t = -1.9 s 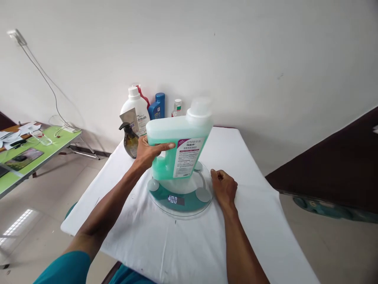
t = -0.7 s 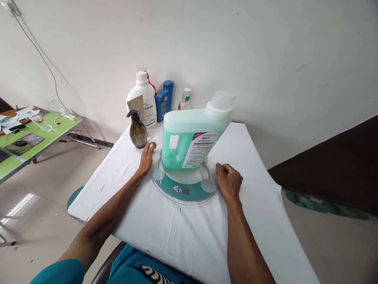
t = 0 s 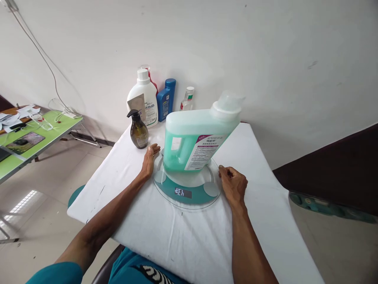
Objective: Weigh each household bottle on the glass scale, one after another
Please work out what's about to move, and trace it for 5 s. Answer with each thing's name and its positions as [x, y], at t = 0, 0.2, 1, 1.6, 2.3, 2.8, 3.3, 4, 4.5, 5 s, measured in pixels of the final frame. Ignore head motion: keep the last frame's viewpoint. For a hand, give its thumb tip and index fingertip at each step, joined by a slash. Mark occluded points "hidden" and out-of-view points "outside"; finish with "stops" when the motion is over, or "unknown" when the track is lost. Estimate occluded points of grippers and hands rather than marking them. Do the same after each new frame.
large jug of green detergent: [196, 140] [196, 140] [196, 140] [196, 140] [196, 140] [196, 140] [196, 140] [203, 137] [201, 138] [157, 132]
left hand: [148, 146]/[158, 145] [148, 146]/[158, 145] [148, 145]/[158, 144] [150, 143]/[160, 143] [152, 144]/[162, 144] [155, 144]/[163, 145] [155, 144]/[163, 145] [170, 138]/[173, 124] [199, 139]/[188, 136] [149, 137]/[143, 136]

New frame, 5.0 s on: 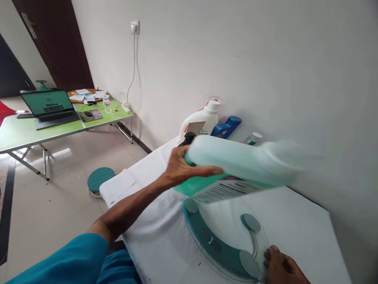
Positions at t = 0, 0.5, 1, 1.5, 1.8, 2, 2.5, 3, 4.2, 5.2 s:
large jug of green detergent: [230, 170] [164, 159] [178, 160] stops
small clear bottle with white cap: [252, 141] [252, 141] [252, 141] [252, 141] [252, 141] [252, 141] [247, 146] [266, 177] [241, 204] [241, 204]
left hand: [224, 172]/[207, 163] [159, 155]/[150, 157] [173, 154]/[164, 156] [212, 177]/[187, 149] [290, 155]/[263, 136] [265, 152]/[247, 136] [255, 152]/[248, 141] [285, 187]/[272, 175] [226, 197]/[223, 185] [196, 189]/[191, 197]

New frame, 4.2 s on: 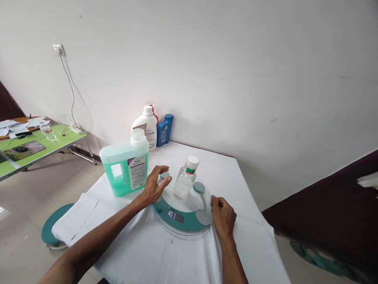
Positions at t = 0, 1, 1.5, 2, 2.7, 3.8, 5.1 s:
small clear bottle with white cap: [185, 179] [185, 179] [185, 179] [185, 179] [185, 179] [188, 175] [153, 144]
left hand: [170, 177]/[169, 169] [150, 181]/[151, 191] [151, 182]/[152, 193] [151, 182]/[152, 194] [152, 183]/[153, 194] [202, 189]/[189, 163] [159, 140]/[152, 135]

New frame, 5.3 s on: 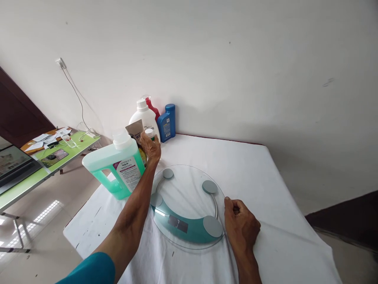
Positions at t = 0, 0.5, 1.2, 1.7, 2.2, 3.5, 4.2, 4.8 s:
blue plastic oil bottle: [167, 124] [167, 124] [172, 125] [185, 124] [195, 167] [199, 170] stops
left hand: [154, 136]/[148, 128] [177, 117]/[170, 103] [175, 120]/[170, 118] [184, 127]/[179, 120] [195, 172]/[186, 159] [149, 186]/[157, 176] stops

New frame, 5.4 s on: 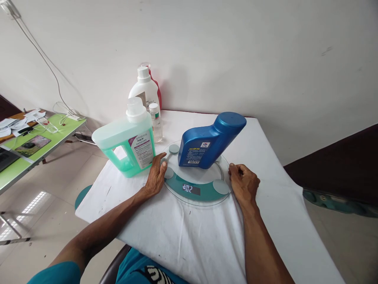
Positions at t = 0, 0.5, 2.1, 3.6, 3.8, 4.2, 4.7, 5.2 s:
large jug of green detergent: [129, 142] [129, 142] [129, 142] [129, 142] [129, 142] [129, 142] [126, 148] [118, 142]
blue plastic oil bottle: [209, 142] [209, 142] [238, 98] [250, 99] [253, 97] [265, 87] stops
left hand: [164, 161]/[167, 154] [165, 162]/[167, 154] [261, 82]/[235, 85] [239, 115]/[231, 107] [242, 116]/[229, 106] [229, 161]/[221, 156] [122, 146]/[113, 151] [108, 147]/[100, 155]

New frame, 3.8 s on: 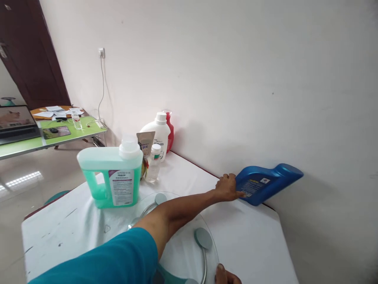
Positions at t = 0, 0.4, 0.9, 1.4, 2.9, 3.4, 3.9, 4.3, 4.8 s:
large jug of green detergent: [113, 175] [113, 175] [108, 172] [102, 163] [186, 199] stops
blue plastic oil bottle: [264, 184] [247, 193] stops
left hand: [247, 198]/[236, 178] [195, 258]/[193, 241] [103, 169]/[95, 169] [89, 164]/[77, 168] [169, 193]/[162, 189] [142, 175]/[144, 181] [144, 179]/[143, 184] stops

